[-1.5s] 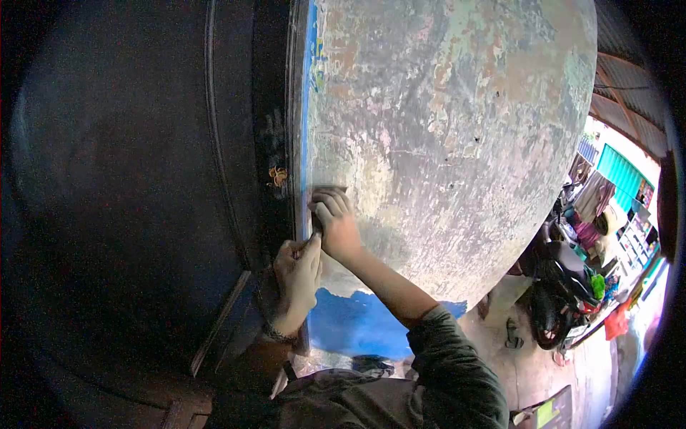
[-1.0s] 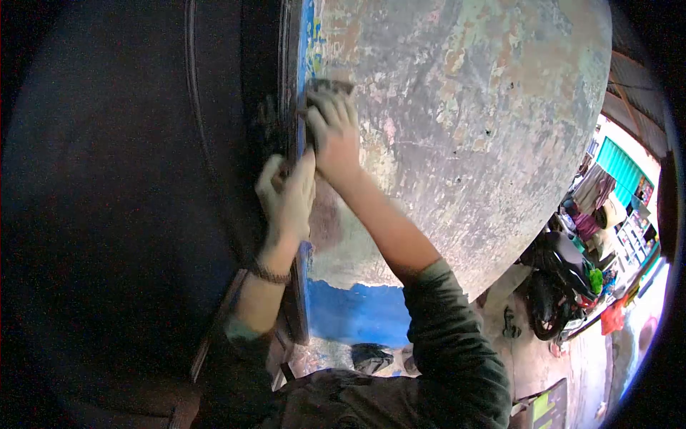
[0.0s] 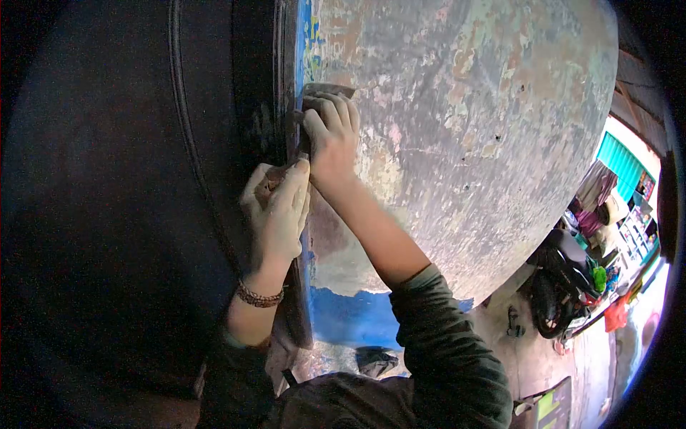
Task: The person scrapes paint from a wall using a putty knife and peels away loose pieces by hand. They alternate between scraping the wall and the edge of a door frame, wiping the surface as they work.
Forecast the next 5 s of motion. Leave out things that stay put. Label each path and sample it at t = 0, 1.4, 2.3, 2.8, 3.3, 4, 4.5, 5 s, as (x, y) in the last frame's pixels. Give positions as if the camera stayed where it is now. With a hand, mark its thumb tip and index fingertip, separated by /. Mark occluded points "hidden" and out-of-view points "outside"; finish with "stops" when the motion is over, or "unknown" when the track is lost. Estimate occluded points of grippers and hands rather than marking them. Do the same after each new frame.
putty knife with wooden handle: (315, 136) (319, 127) (330, 241) (389, 5) outside outside outside outside
left hand: (297, 165)/(293, 170) (303, 150)/(301, 152) (313, 245)/(327, 247) (344, 113)/(338, 90) (313, 121)/(316, 95) stops
right hand: (303, 132)/(306, 119) (306, 111)/(311, 100) (329, 238)/(317, 221) outside outside outside outside outside

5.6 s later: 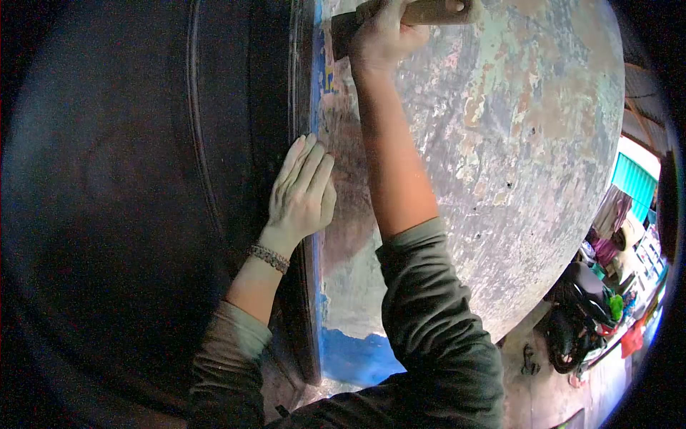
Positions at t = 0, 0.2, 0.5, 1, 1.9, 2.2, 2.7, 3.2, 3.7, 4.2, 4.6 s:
putty knife with wooden handle: (391, 18) (390, 20) (387, 24) (403, 26) (388, 27) (383, 26) (385, 30) (388, 42) (396, 34) (392, 17) outside
right hand: outside/(387, 12) outside/(380, 15) outside/(380, 14) outside/(392, 17) outside/(374, 14) outside/(375, 18) outside/(380, 22) (390, 9)/(379, 31) (400, 4)/(388, 26) outside/(380, 6) outside

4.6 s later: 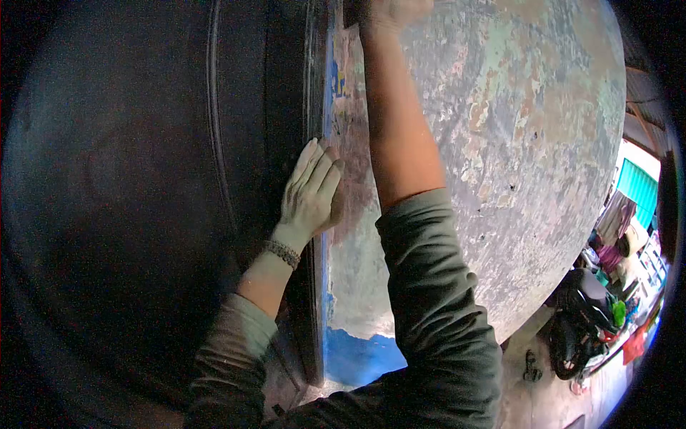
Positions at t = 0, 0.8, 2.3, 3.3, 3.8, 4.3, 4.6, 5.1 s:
putty knife with wooden handle: (364, 5) (422, 151) (423, 315) (414, 337) (444, 248) (364, 158) (357, 158) (352, 159)
left hand: (332, 177)/(337, 162) (334, 175)/(334, 146) (365, 179)/(364, 152) unknown
right hand: outside (407, 117)/(404, 137) (407, 307)/(407, 307) (408, 344)/(401, 330) (432, 290)/(448, 247) (368, 186)/(367, 161) (359, 173)/(352, 163) (347, 178)/(348, 162)

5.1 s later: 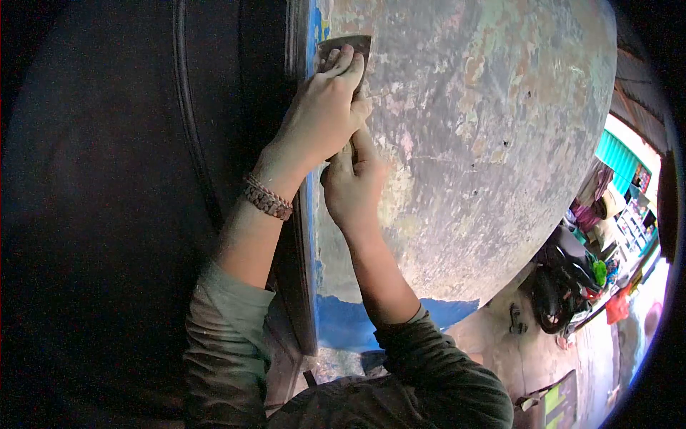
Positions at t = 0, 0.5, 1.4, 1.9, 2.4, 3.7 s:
putty knife with wooden handle: (343, 113) (342, 104) (338, 95) (343, 94) (339, 105) (347, 127)
left hand: (365, 91)/(356, 53) (363, 82)/(356, 43) (359, 78)/(356, 36) (361, 71)/(366, 33) (358, 82)/(364, 41) (343, 216)/(335, 193)
right hand: (339, 134)/(337, 116) (340, 113)/(328, 116) (326, 122)/(331, 113) (325, 120)/(332, 111) (316, 125)/(332, 110) (344, 157)/(356, 113)

